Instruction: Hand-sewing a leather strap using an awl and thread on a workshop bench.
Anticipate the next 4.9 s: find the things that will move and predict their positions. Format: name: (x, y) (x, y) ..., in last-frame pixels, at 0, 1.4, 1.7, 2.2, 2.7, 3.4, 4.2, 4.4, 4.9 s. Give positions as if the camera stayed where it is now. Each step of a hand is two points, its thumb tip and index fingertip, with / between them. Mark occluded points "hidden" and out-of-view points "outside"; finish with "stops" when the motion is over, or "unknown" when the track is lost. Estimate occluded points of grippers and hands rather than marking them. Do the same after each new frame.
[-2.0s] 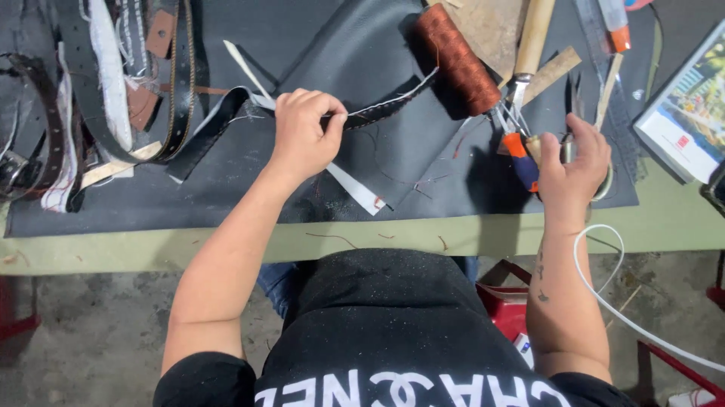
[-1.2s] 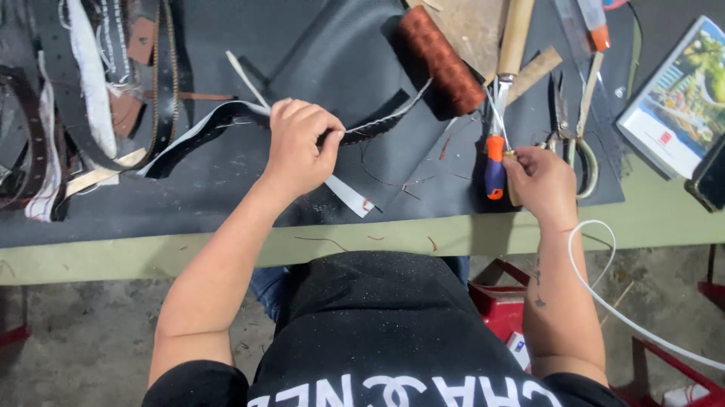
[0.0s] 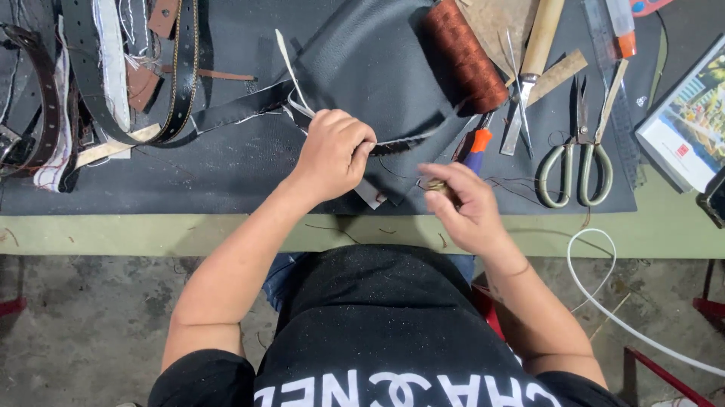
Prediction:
black leather strap with white lining: (334, 138) (193, 40) (155, 44) (369, 128) (392, 113) (391, 160) (379, 155) (380, 157) (393, 148)
wooden-handled awl with brass collar: (439, 189) (715, 191) (651, 170) (447, 101) (440, 114) (419, 169) (402, 166) (402, 161) (437, 154)
brown sewing thread with needle: (397, 173) (396, 135) (367, 130) hidden hidden hidden hidden hidden hidden
left hand: (373, 142)/(372, 146) (201, 34)/(213, 44) (147, 27)/(157, 37) (370, 136)/(376, 150) (341, 121)/(353, 118) (371, 166)/(371, 159) (369, 155)/(365, 155) (371, 158)/(368, 160) (367, 152)/(370, 151)
right hand: (429, 189)/(419, 167) (721, 140)/(698, 162) outside (405, 110)/(373, 70) (404, 113)/(412, 109) (402, 161)/(406, 160) (387, 158)/(382, 152) (386, 157)/(383, 153) (409, 152)/(413, 141)

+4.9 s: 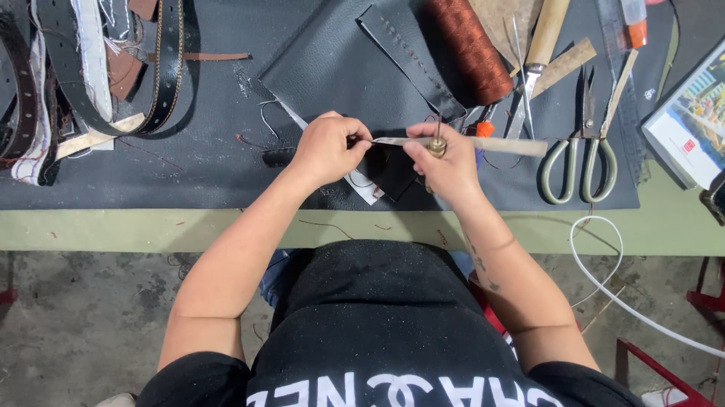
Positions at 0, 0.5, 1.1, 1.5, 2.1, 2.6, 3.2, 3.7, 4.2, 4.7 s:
black leather strap with white lining: (391, 141) (386, 165) (378, 159) (375, 157) (394, 209) (420, 216) (420, 214) (468, 200) (468, 192) (423, 172)
wooden-handled awl with brass collar: (436, 147) (415, 174) (400, 165) (396, 160) (433, 205) (459, 214) (454, 220) (501, 214) (496, 203) (445, 180)
brown sewing thread with needle: hidden hidden hidden hidden (381, 210) (337, 170) (385, 106) (375, 93) hidden hidden
left hand: (363, 145)/(367, 145) (355, 163)/(354, 171) (363, 158)/(360, 159) (363, 161)/(359, 159) (379, 221)/(371, 227) (277, 135)/(250, 144) (242, 52)/(207, 48) (229, 64)/(209, 57) (261, 71)/(245, 62) (356, 79)/(344, 65)
right hand: (408, 146)/(412, 134) (399, 170)/(398, 161) (381, 160)/(382, 153) (380, 154)/(378, 152) (398, 203)/(396, 204) (423, 212)/(425, 218) (425, 211)/(418, 215) (469, 201)/(469, 202) (470, 192)/(468, 195) (424, 172)/(427, 176)

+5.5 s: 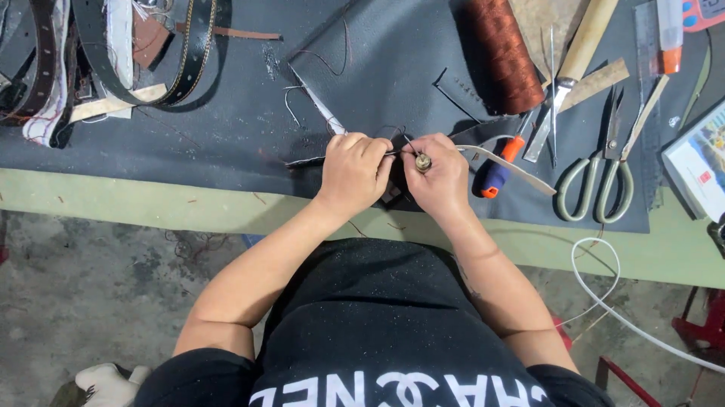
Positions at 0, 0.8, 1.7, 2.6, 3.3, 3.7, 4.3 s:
black leather strap with white lining: (399, 151) (407, 153) (400, 158) (402, 168) stops
brown sewing thread with needle: (397, 131) (394, 150) (392, 159) (398, 167) (399, 167) (399, 164) (401, 159)
left hand: (390, 157)/(387, 150) (390, 152)/(391, 150) (383, 159)/(379, 161) (391, 172)/(390, 173) stops

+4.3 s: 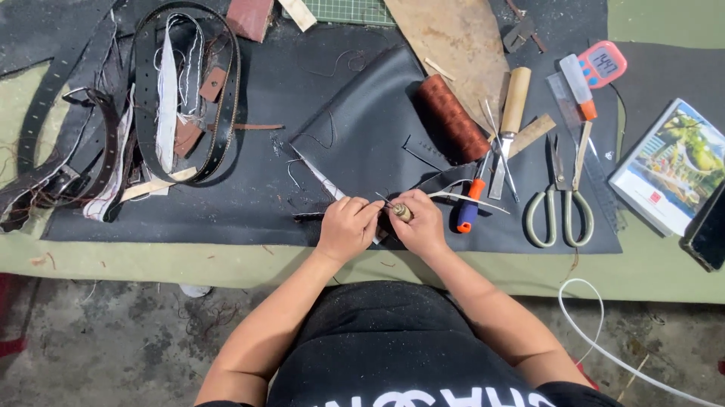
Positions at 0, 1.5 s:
wooden-handled awl with brass collar: (402, 211) (412, 242)
right hand: (391, 209)/(391, 206) (411, 247)/(404, 227)

